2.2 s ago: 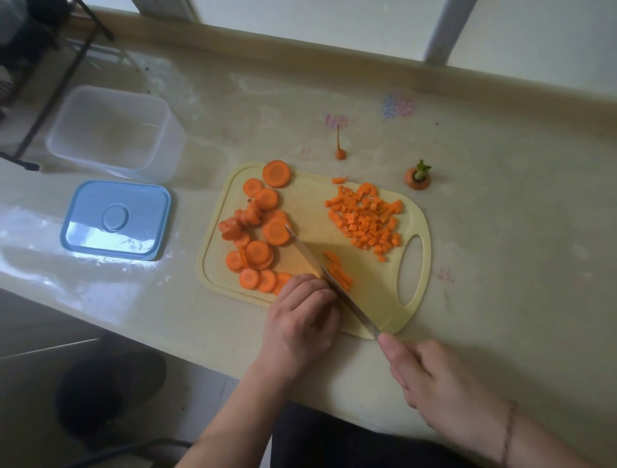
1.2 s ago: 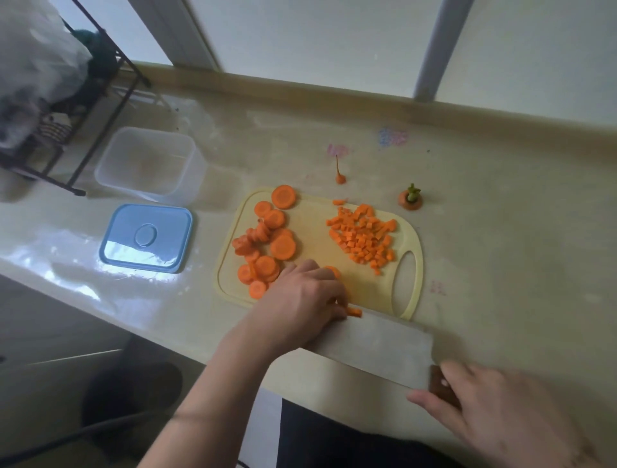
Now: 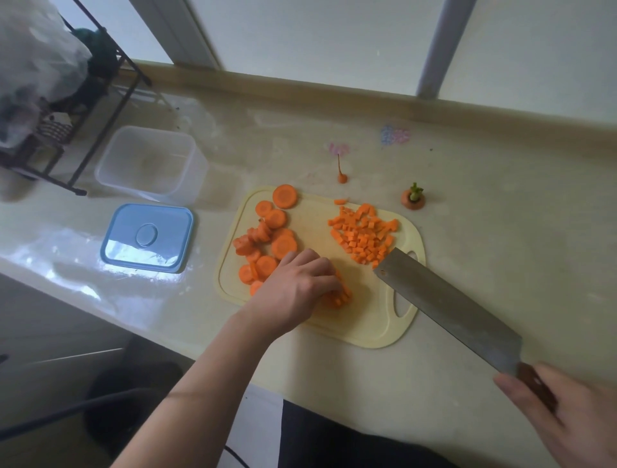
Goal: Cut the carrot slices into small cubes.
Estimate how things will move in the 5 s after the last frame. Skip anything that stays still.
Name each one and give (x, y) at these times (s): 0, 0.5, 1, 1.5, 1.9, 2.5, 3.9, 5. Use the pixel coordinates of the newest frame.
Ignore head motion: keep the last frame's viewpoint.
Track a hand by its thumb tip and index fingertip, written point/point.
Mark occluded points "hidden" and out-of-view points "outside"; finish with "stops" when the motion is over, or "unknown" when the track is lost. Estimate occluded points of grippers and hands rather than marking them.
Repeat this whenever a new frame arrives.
steel cleaver with wooden handle: (458, 314) (459, 309) (459, 311) (421, 318) (366, 290) (368, 297) (364, 291) (360, 310)
bunch of carrot strips: (337, 294) (334, 288) (338, 292) (337, 297) (340, 284) stops
left hand: (321, 284)/(337, 288) (315, 263)/(330, 263) (309, 288)/(344, 278) (333, 303)/(338, 284) (346, 296)/(336, 275) (341, 289)/(338, 278) (336, 294)/(338, 290) (331, 298)/(331, 297)
right hand: (509, 375)/(536, 392) (512, 369)/(537, 386) (510, 372)/(540, 402) (473, 378)/(484, 393) (401, 330)/(438, 375) (413, 349)/(444, 387) (396, 335)/(433, 378) (401, 354)/(441, 387)

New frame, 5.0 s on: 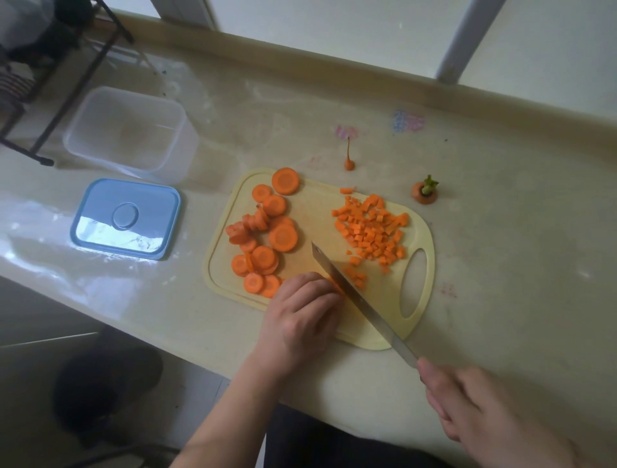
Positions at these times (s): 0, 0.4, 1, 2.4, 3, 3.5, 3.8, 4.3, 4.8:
steel cleaver with wooden handle: (370, 313) (372, 315) (361, 301) (394, 284) (405, 299) (374, 293) (352, 314) (374, 281) (362, 299)
round carrot slice: (282, 237) (282, 237) (282, 237) hidden hidden (283, 236) (250, 214) (328, 283) (335, 283)
left hand: (333, 296)/(334, 294) (337, 292)/(337, 290) (334, 290)/(338, 291) (340, 256)/(318, 260) (283, 224)/(287, 211) (279, 243)/(284, 229) (269, 219)/(258, 199) (339, 294)/(332, 266) (336, 297)/(337, 288)
right hand: (423, 368)/(454, 398) (418, 361)/(456, 403) (403, 350)/(427, 397) (444, 337)/(469, 333) (463, 362)/(494, 379) (423, 363)/(461, 401) (398, 351)/(427, 405) (409, 319)/(427, 370) (398, 369)/(429, 406)

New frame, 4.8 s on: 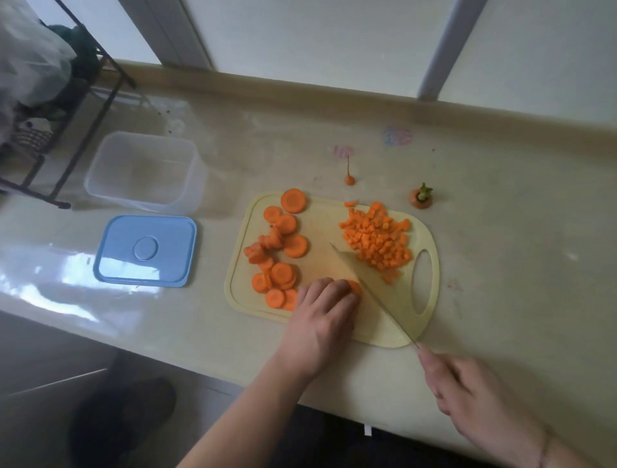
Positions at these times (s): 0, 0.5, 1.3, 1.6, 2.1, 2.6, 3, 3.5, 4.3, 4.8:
steel cleaver with wooden handle: (380, 301) (372, 298) (374, 303) (378, 321) (369, 321) (361, 311) (429, 311) (433, 311) (397, 308) (375, 282)
round carrot slice: (351, 290) (353, 286) (345, 290) (348, 284) (346, 288) (343, 289) (347, 290) (355, 292) (349, 292) (346, 276)
left hand: (353, 302)/(353, 294) (354, 302)/(356, 294) (348, 302)/(347, 299) (347, 302)/(346, 301) (339, 304)/(339, 304) (341, 307)/(341, 310) (328, 277)/(336, 267) (356, 275)/(359, 268) (342, 297)/(341, 283) (349, 294)/(339, 273)
right hand: (424, 358)/(453, 391) (417, 344)/(443, 379) (415, 348)/(445, 386) (429, 370)/(455, 405) (419, 372)/(446, 404) (404, 349)/(430, 401) (474, 379)/(485, 422) (481, 381)/(490, 421) (431, 352)/(451, 412) (420, 324)/(440, 367)

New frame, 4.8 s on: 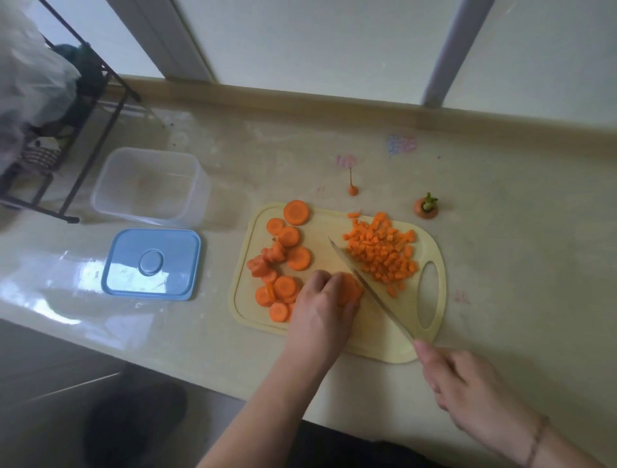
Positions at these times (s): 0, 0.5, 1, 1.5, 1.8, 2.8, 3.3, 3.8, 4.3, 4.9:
steel cleaver with wooden handle: (378, 299) (382, 313) (378, 305) (362, 296) (370, 317) (362, 323) (365, 344) (382, 293) (399, 330) (399, 312)
round carrot slice: (350, 290) (354, 284) (349, 285) (343, 282) (343, 286) (359, 303) (350, 297) hidden hidden hidden
left hand: (353, 307)/(343, 286) (353, 296)/(354, 289) (347, 297)/(349, 295) (347, 297)/(348, 296) (343, 298)/(344, 298) (338, 305)/(343, 304) (299, 284)/(301, 281) (294, 268)/(303, 255) (341, 318)/(346, 301) (369, 282)/(349, 288)
right hand: (424, 347)/(446, 387) (422, 354)/(463, 401) (419, 355)/(448, 395) (399, 346)/(424, 388) (417, 372)/(442, 407) (403, 377)/(427, 423) (419, 393)/(438, 444) (421, 322)/(446, 370) (463, 418)/(475, 416) (440, 376)/(441, 351)

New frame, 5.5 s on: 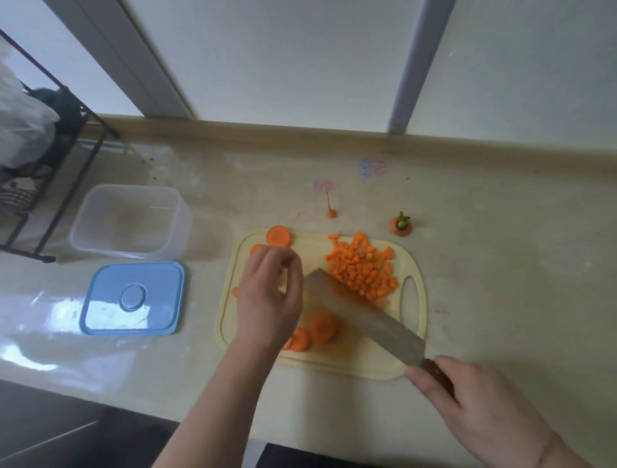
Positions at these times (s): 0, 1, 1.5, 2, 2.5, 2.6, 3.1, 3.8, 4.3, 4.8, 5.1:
steel cleaver with wooden handle: (374, 323) (360, 347) (358, 341) (347, 338) (357, 355) (347, 343) (347, 354) (350, 361) (343, 352) (362, 379) (363, 385)
round carrot slice: (324, 328) (330, 319) (328, 321) (328, 318) (326, 316) (326, 317) (326, 318) (326, 319) (320, 321) (330, 342) (327, 351)
left hand: (291, 261)/(294, 264) (334, 326)/(336, 324) (328, 327)/(331, 327) (328, 331)/(332, 330) (325, 330)/(330, 330) (325, 331)/(329, 330) (321, 333)/(324, 335) (318, 332)/(321, 335) (304, 336)/(311, 338) (332, 357)/(330, 331) (338, 360)/(330, 336)
right hand: (420, 373)/(447, 393) (418, 399)/(434, 424) (394, 380)/(437, 422) (384, 383)/(432, 422) (404, 406)/(433, 440) (388, 389)/(420, 432) (395, 409)/(421, 439) (385, 407)/(418, 451) (392, 411)/(428, 434) (405, 408)/(447, 431) (405, 424)/(448, 429)

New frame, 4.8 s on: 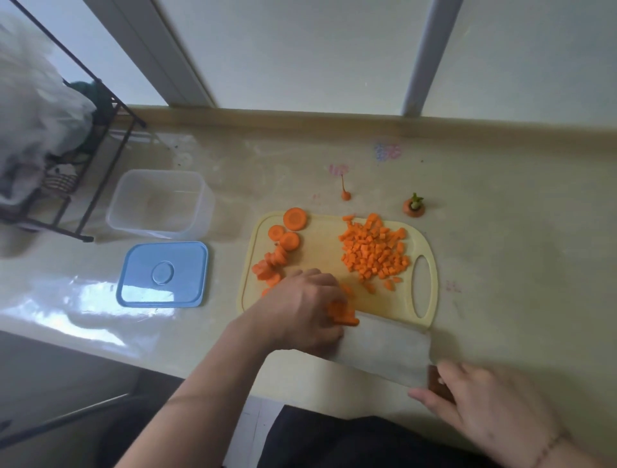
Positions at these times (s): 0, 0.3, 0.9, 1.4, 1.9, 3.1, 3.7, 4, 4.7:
steel cleaver with wooden handle: (374, 347) (374, 353) (384, 353) (414, 373) (446, 366) (443, 352) (408, 312) (406, 319) (374, 303)
round carrot slice: (343, 312) (341, 319) (343, 311) (345, 297) (347, 293) (342, 302) (343, 299) (341, 302) (349, 294)
left hand: (345, 327)/(344, 305) (351, 329)/(344, 310) (343, 322)/(343, 302) (337, 301)/(340, 290) (342, 296)/(343, 296) (341, 306)/(345, 289) (344, 303)/(341, 288) (342, 310)/(345, 295) (355, 310)/(347, 289)
right hand: (414, 372)/(454, 395) (413, 385)/(455, 395) (425, 385)/(465, 394) (476, 430)/(476, 407) (505, 414)/(515, 425) (505, 421)/(500, 426) (444, 374)/(468, 405) (441, 378)/(462, 409) (411, 353)/(431, 388)

